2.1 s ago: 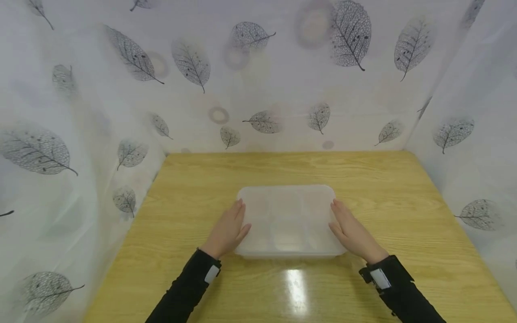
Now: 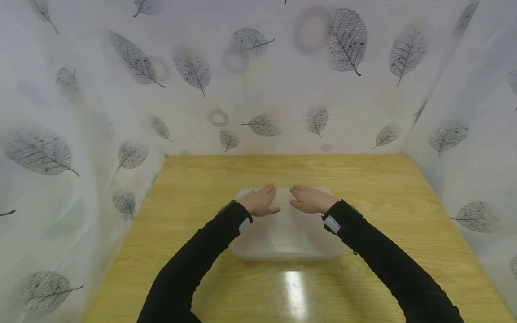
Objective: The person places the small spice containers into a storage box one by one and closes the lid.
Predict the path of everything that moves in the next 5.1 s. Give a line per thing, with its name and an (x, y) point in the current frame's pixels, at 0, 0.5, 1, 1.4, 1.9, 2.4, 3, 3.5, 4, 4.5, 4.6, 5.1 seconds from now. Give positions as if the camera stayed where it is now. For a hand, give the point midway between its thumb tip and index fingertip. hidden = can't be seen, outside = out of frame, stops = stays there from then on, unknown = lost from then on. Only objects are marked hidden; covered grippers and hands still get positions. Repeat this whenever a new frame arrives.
left hand: (278, 200) (277, 200) (277, 201) (280, 226) (281, 266) (281, 266) (276, 259) (239, 227) (237, 228) (241, 234) (242, 238) (243, 234)
right hand: (291, 197) (290, 197) (290, 193) (292, 221) (295, 260) (298, 262) (303, 254) (331, 228) (330, 230) (330, 236) stops

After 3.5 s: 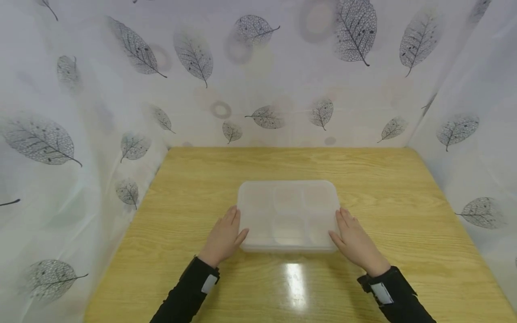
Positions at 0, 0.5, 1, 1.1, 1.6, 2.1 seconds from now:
translucent white storage box with lid: (289, 216) (289, 216) (289, 216) (289, 216) (289, 214) (287, 202)
left hand: (242, 221) (240, 221) (244, 228) (245, 231) (246, 227) (244, 214)
right hand: (335, 223) (333, 224) (333, 230) (333, 233) (333, 232) (328, 218)

